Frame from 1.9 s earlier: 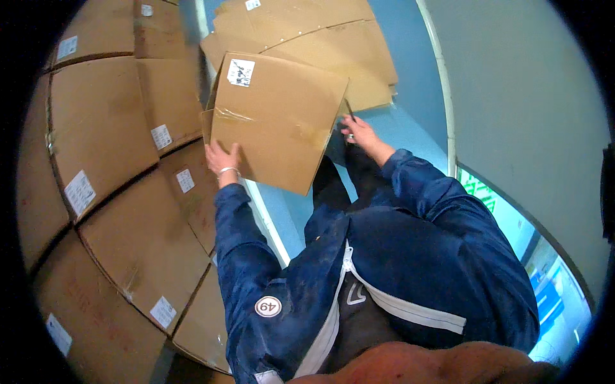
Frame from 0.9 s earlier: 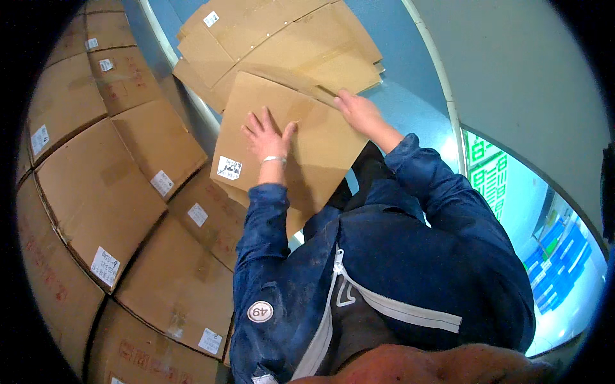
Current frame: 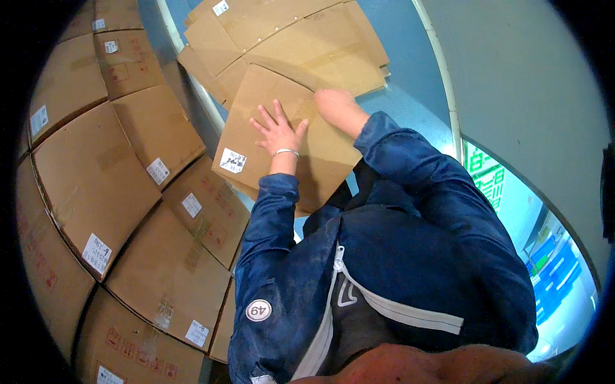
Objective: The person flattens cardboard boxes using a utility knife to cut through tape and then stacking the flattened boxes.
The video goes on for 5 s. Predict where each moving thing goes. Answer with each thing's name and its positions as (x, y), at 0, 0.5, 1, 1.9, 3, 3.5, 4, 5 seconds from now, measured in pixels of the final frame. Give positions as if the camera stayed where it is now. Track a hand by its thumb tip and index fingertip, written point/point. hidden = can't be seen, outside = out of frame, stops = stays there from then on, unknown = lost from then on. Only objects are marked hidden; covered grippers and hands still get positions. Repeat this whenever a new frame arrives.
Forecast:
brown cardboard box with white label: (288, 138) (288, 135) (290, 132) (300, 139) (297, 129) (300, 150) (305, 157) (317, 171)
black utility knife: (312, 90) (335, 84) (316, 73) (341, 75) (323, 84) (284, 151) (283, 161) (256, 177)
right hand: (323, 103)/(326, 102) (349, 98)/(354, 96) (316, 90)/(325, 78) (358, 102)/(356, 85) (326, 103)/(341, 91) (310, 160)/(320, 144) (309, 163)/(322, 157) (287, 177)/(295, 167)

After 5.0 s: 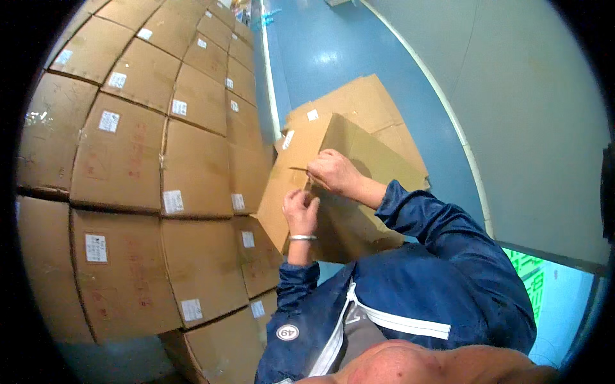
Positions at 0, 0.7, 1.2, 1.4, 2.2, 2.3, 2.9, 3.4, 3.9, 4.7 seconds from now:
brown cardboard box with white label: (332, 190) (334, 181) (334, 159) (333, 164) (346, 171) (346, 171) (341, 174) (335, 180) (338, 189) (341, 187)
black utility knife: (300, 169) (295, 177) (254, 162) (247, 175) (423, 186) (409, 179) (453, 152) (412, 137) (414, 191) (349, 210)
left hand: (317, 200)/(310, 196) (314, 202)/(303, 197) (335, 199)/(321, 186) (359, 201)/(356, 191) (302, 145)/(304, 144) (298, 145)/(302, 144) (285, 156)/(292, 154) (273, 170)/(278, 164) (267, 170)/(273, 168) (304, 184)/(307, 185)
right hand: (313, 175)/(317, 172) (308, 185)/(315, 181) (269, 166)/(283, 163) (262, 177)/(275, 172) (428, 192)/(430, 194) (421, 189)/(425, 187) (454, 159)/(451, 160) (418, 144)/(418, 153) (421, 185)/(428, 188) (356, 202)/(357, 196)

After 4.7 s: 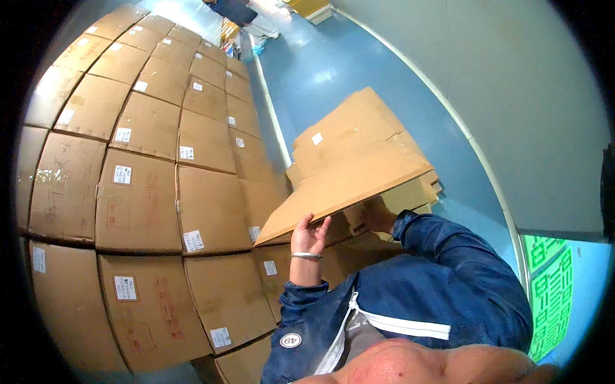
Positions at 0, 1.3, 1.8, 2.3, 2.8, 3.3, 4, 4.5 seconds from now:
brown cardboard box with white label: (346, 209) (378, 195) (370, 198) (370, 196) (367, 196) (368, 193) (411, 202) (408, 206)
black utility knife: (359, 229) (370, 215) (376, 211) (377, 216) (381, 207) (412, 172) (452, 121) (456, 129)
left hand: (308, 213)/(312, 213) (366, 202)/(360, 185) (360, 209)/(340, 178) (356, 213)/(327, 187) (329, 218)/(308, 197) (313, 224)/(297, 205) (341, 274)/(349, 246) (366, 272)/(360, 255)
right hand: (364, 220)/(365, 215) (382, 213)/(384, 211) (389, 211)/(392, 206) (392, 205)/(391, 200) (389, 206)/(391, 197) (383, 184)/(383, 177) (453, 132)/(457, 129) (455, 137)/(459, 136)

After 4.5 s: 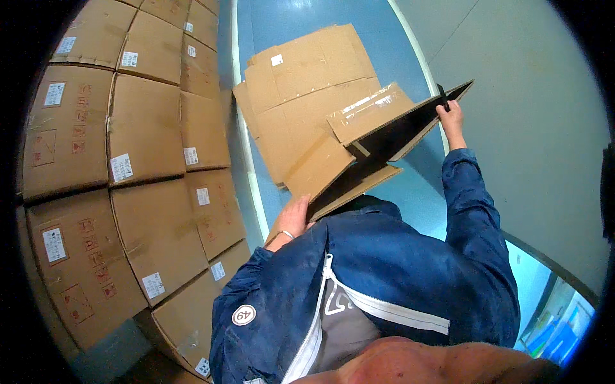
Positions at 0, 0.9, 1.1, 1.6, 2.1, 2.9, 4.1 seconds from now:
brown cardboard box with white label: (365, 154) (311, 96) (306, 108) (320, 116) stops
black utility knife: (443, 98) (263, 3) (422, 171) (374, 280) (347, 339) (313, 368) outside
left hand: (310, 216)/(307, 197) (252, 165)/(248, 163) (264, 163)/(252, 158) (293, 179)/(297, 180) (340, 226)/(342, 223) (400, 302)/(401, 298) outside
right hand: (439, 105)/(443, 106) (262, 23)/(262, 14) (417, 180)/(423, 183) (366, 287)/(369, 288) (340, 339)/(340, 339) (313, 367)/(309, 365) outside

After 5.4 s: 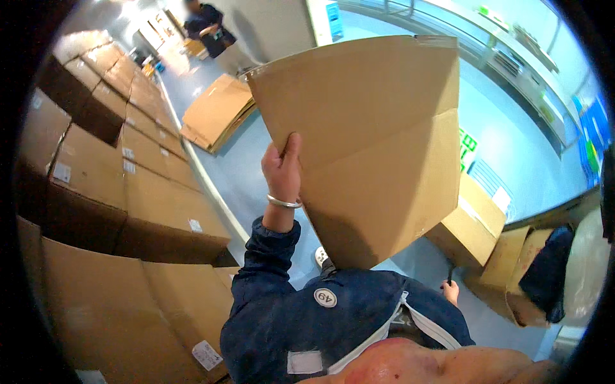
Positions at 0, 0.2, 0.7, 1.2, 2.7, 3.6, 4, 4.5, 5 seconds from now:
black utility knife: (450, 276) (422, 255) (391, 218) (332, 135) (254, 82) (234, 77) (231, 74) (222, 75) (222, 79)
brown cardboard box: (370, 149) (299, 147) (248, 143) (216, 97) (201, 81) (212, 82) (216, 100) (212, 95) (212, 95)
left hand: (294, 135)/(296, 131) (262, 127)/(265, 129) (228, 125)/(228, 131) (189, 109)/(191, 118) (196, 74)/(194, 76) (200, 90)/(193, 90) (203, 106)/(195, 114) (215, 92)/(206, 91) unknown
right hand: (445, 280)/(444, 281) (421, 261)/(421, 262) (394, 224)/(395, 228) (333, 139)/(337, 141) (252, 83)/(256, 84) (232, 77)/(233, 82) (231, 74)/(233, 77) (223, 75)/(225, 76) (223, 78)/(225, 80)

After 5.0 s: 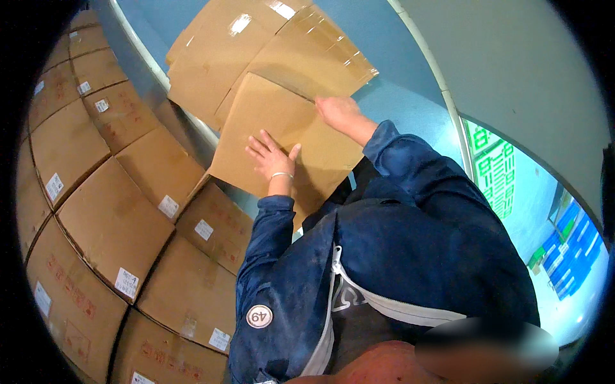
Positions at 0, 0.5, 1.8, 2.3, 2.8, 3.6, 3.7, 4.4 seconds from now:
black utility knife: (311, 99) (318, 89) (354, 70) (343, 91) (272, 122) (308, 114) (311, 105) (221, 139)
brown cardboard box: (286, 146) (284, 144) (299, 128) (273, 145) (241, 175) (238, 167) (237, 165) (245, 144)
right hand: (321, 108)/(326, 110) (332, 100)/(335, 98) (357, 81)/(353, 70) (345, 117)/(350, 93) (278, 151)/(277, 117) (306, 144)/(311, 112) (301, 131)/(315, 95) (237, 150)/(247, 136)

